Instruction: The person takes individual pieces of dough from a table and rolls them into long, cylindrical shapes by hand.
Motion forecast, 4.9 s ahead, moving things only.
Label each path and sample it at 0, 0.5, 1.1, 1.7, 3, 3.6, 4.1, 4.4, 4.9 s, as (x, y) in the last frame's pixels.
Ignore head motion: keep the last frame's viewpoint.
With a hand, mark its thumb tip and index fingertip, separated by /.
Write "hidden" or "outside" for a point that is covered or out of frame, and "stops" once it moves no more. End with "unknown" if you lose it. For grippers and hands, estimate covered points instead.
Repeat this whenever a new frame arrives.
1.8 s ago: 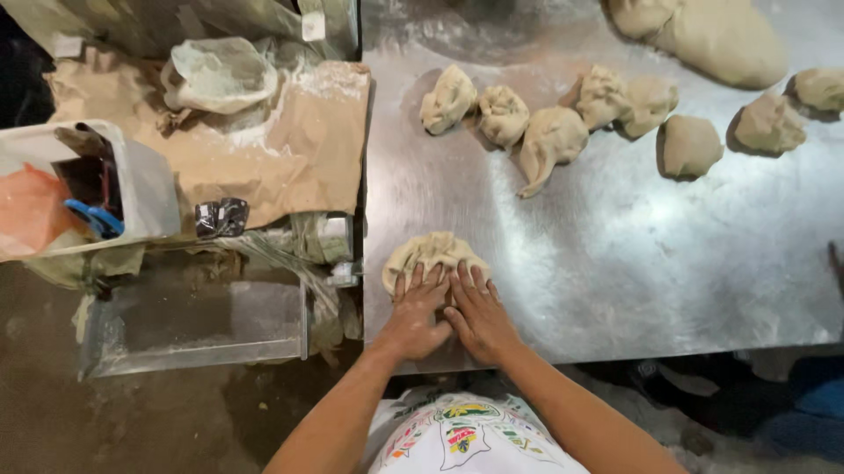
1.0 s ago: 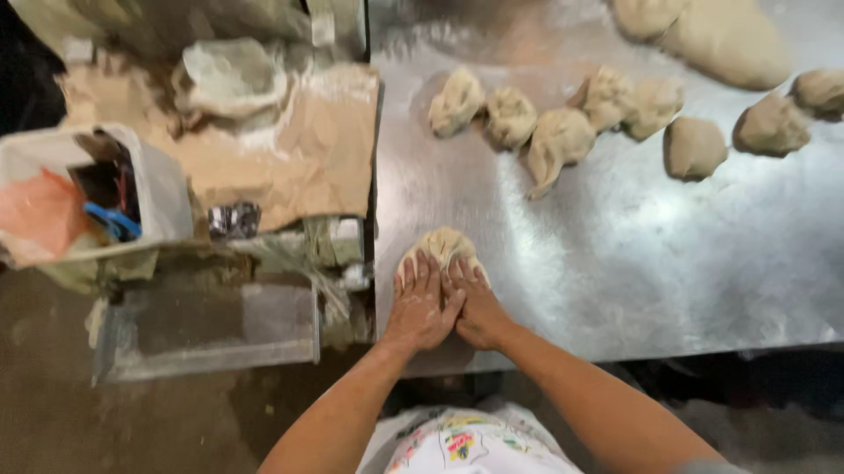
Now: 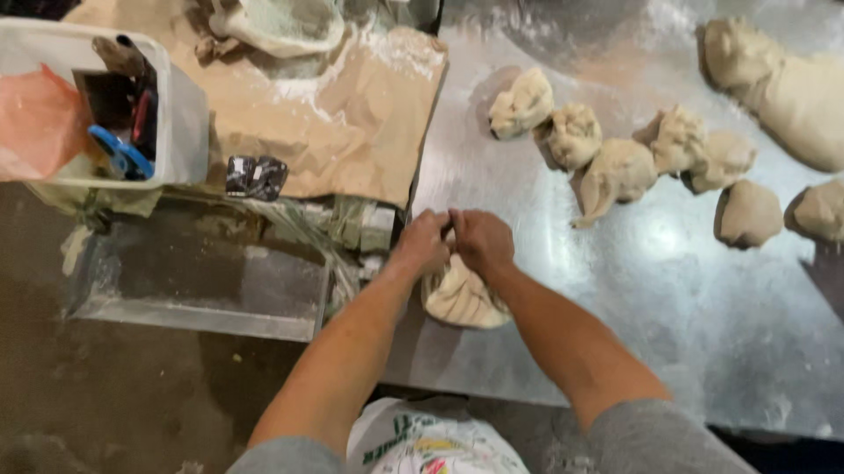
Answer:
pale dough piece: (462, 287) (460, 286) (455, 280) (462, 282) (457, 289) (473, 309) (457, 283) (463, 307) (483, 309)
left hand: (451, 245)/(445, 230) (457, 262)/(450, 232) (463, 300)/(462, 266) (452, 281)/(440, 264) (462, 279)/(456, 262) (470, 292)/(450, 260) (460, 295)/(447, 270) (466, 316)/(453, 279) (461, 332)/(461, 302)
right hand: (453, 214)/(454, 237) (464, 233)/(469, 243) (470, 294)/(468, 272) (472, 249)/(473, 262) (469, 266)/(478, 268) (476, 286)/(478, 288) (467, 275)/(467, 271) (468, 296)/(467, 281) (508, 333)/(489, 298)

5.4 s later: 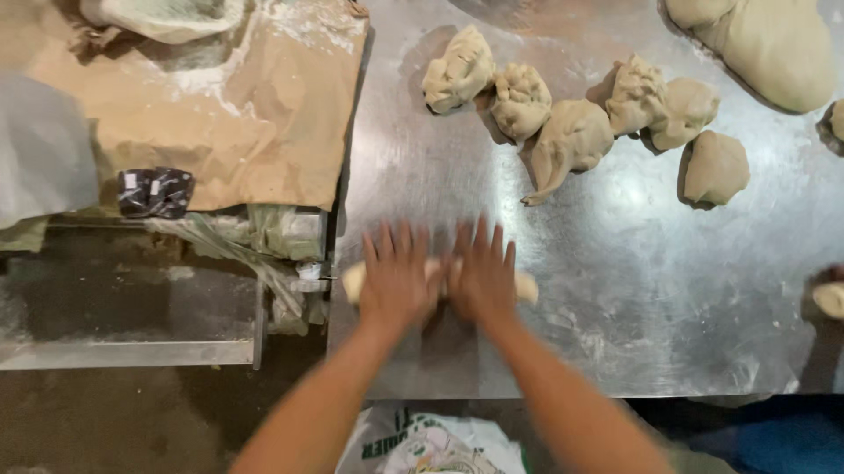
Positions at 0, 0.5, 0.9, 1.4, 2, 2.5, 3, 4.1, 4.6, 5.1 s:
pale dough piece: (439, 280) (434, 357) (495, 318) outside hidden hidden hidden hidden hidden hidden
pale dough piece: (520, 101) (520, 101) (520, 101) (520, 101) (598, 76) (726, 143) (494, 387) (488, 431) (470, 299) (441, 313)
left hand: (443, 272)/(419, 230) (388, 387)/(398, 328) (455, 340)/(457, 273) (401, 292)/(386, 268) (414, 279)/(401, 260) (456, 287)/(422, 242) (426, 295)/(424, 248) (453, 386)/(428, 319) (435, 345)/(428, 287) (441, 293)/(434, 250)
right hand: (450, 267)/(467, 225) (434, 400)/(461, 348) (467, 339)/(478, 293) outside (516, 142)/(522, 75) (584, 182)/(576, 156) (425, 295)/(481, 233) (603, 287)/(567, 226) (434, 331)/(452, 283) (444, 302)/(444, 263)

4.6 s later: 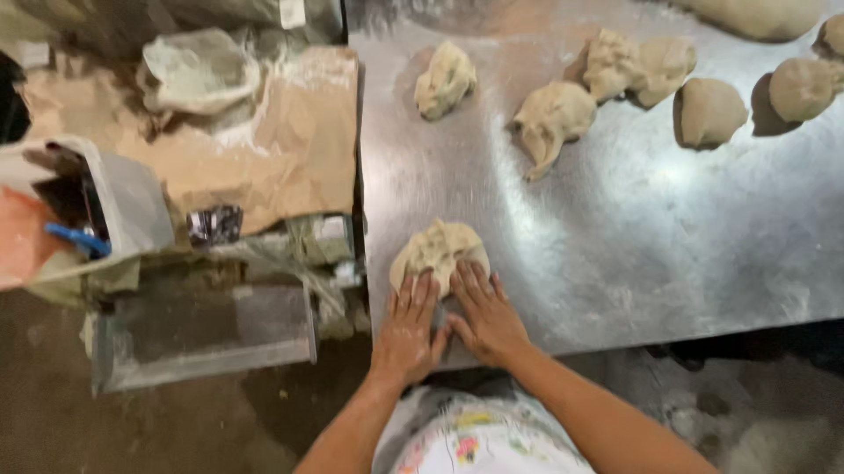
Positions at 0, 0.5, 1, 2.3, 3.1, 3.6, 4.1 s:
pale dough piece: (439, 258) (431, 263) (431, 252) (427, 261) (430, 289) (431, 284) (436, 282)
left hand: (450, 330)/(432, 280) (447, 284)/(433, 249) (433, 265)/(414, 231) (414, 222)/(402, 212) (428, 282)/(419, 257) (430, 254)/(422, 232) (435, 258)/(423, 243)
right hand: (448, 320)/(454, 273) (455, 295)/(448, 261) (444, 282)/(441, 240) (410, 206)/(416, 219) (433, 269)/(426, 256) (431, 235)/(441, 249) (431, 243)/(443, 243)

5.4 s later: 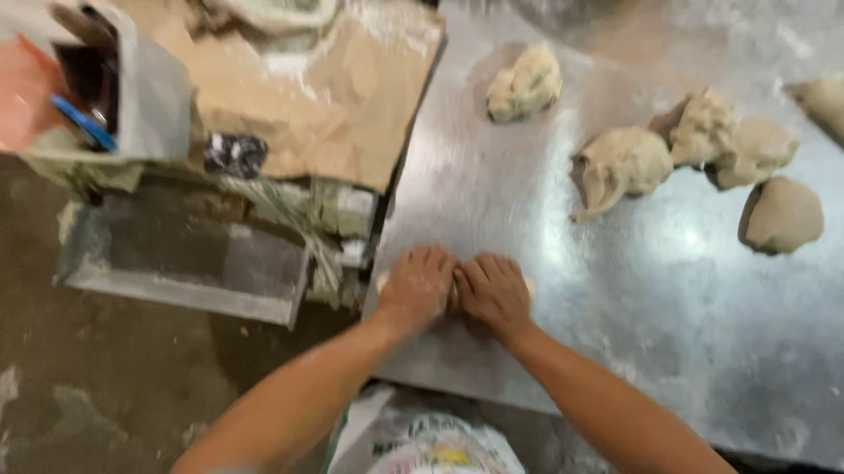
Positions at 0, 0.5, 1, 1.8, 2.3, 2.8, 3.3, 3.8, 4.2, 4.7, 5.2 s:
pale dough piece: (455, 288) (455, 275) (457, 323) (461, 317) (456, 315) (465, 295) (523, 356) outside hidden hidden hidden
pale dough piece: (524, 83) (524, 83) (524, 83) (524, 83) (524, 83) (524, 83) (524, 83) (524, 83) (524, 83) (538, 95) (503, 236)
left hand: (450, 284)/(446, 259) (458, 297)/(449, 255) (440, 350)/(455, 305) (506, 334)/(496, 263) (451, 332)/(443, 285) (445, 310)/(441, 261) (487, 369)/(508, 314) (421, 276)/(415, 254) (428, 271)/(417, 257) (432, 263)/(421, 244) (527, 273)/(501, 212)
right hand: (459, 269)/(464, 265) (460, 268)/(463, 259) (465, 348)/(470, 307) (421, 297)/(440, 251) (462, 338)/(479, 297) (513, 329)/(545, 295) (478, 360)/(504, 319) outside (611, 153)/(663, 92) (546, 82)/(552, 81) (543, 238)/(513, 220)

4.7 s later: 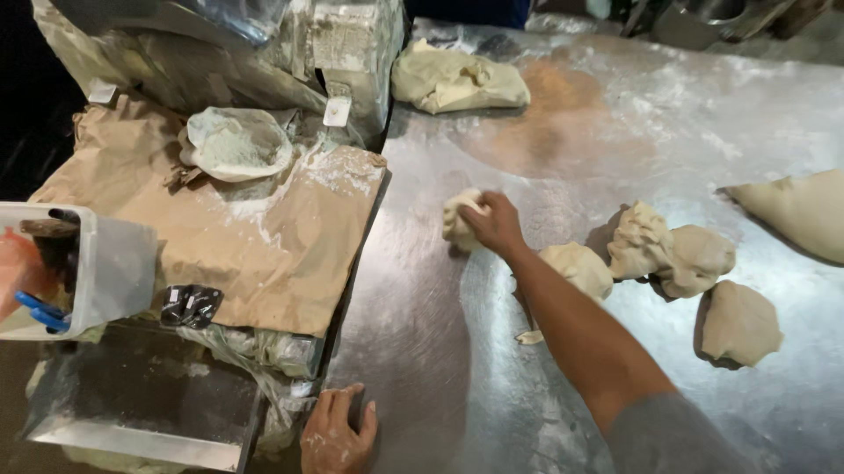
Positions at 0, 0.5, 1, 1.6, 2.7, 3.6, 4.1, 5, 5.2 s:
pale dough piece: (464, 219) (412, 391) (325, 466) (238, 438) (401, 421) (396, 423) (396, 438) (417, 434) (401, 419)
left hand: (369, 405)/(357, 384) (419, 446)/(403, 367) outside/(291, 448) outside/(355, 430) (378, 402)/(376, 375) (399, 397)/(383, 363) (395, 412)/(391, 381) (419, 427)/(398, 386) (414, 396)/(395, 368)
right hand: (465, 210)/(474, 206) (454, 385)/(430, 363) (385, 422)/(369, 410) (569, 452)/(533, 377) (412, 360)/(412, 367) (399, 357)/(411, 368) (398, 400)/(404, 392) (413, 378)/(423, 391) (405, 370)/(415, 373)

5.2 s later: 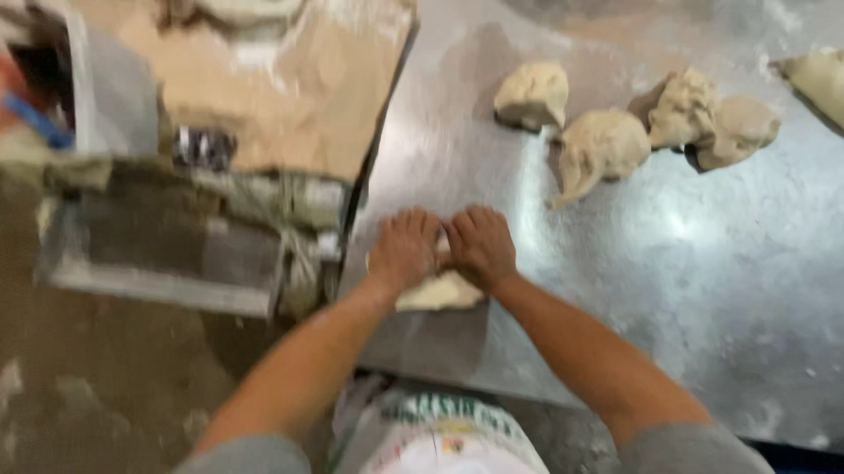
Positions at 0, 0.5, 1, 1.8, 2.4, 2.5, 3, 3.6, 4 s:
pale dough piece: (439, 276) (438, 292) (436, 288) (430, 280) (446, 315) (453, 303) (454, 279) (470, 324) (537, 290)
left hand: (450, 260)/(433, 234) (448, 286)/(429, 255) (442, 282)/(428, 254) (437, 299)/(422, 264) (430, 335)/(428, 298) (431, 328)/(428, 296) (458, 276)/(434, 228) (416, 335)/(433, 282) (485, 304)/(489, 246)
right hand: (450, 228)/(458, 234) (439, 262)/(450, 260) (437, 261)/(441, 258) (438, 284)/(437, 268) (469, 335)/(455, 297) (475, 332)/(463, 296) (459, 280)/(480, 239) (470, 370)/(497, 319) (536, 336)/(560, 278)

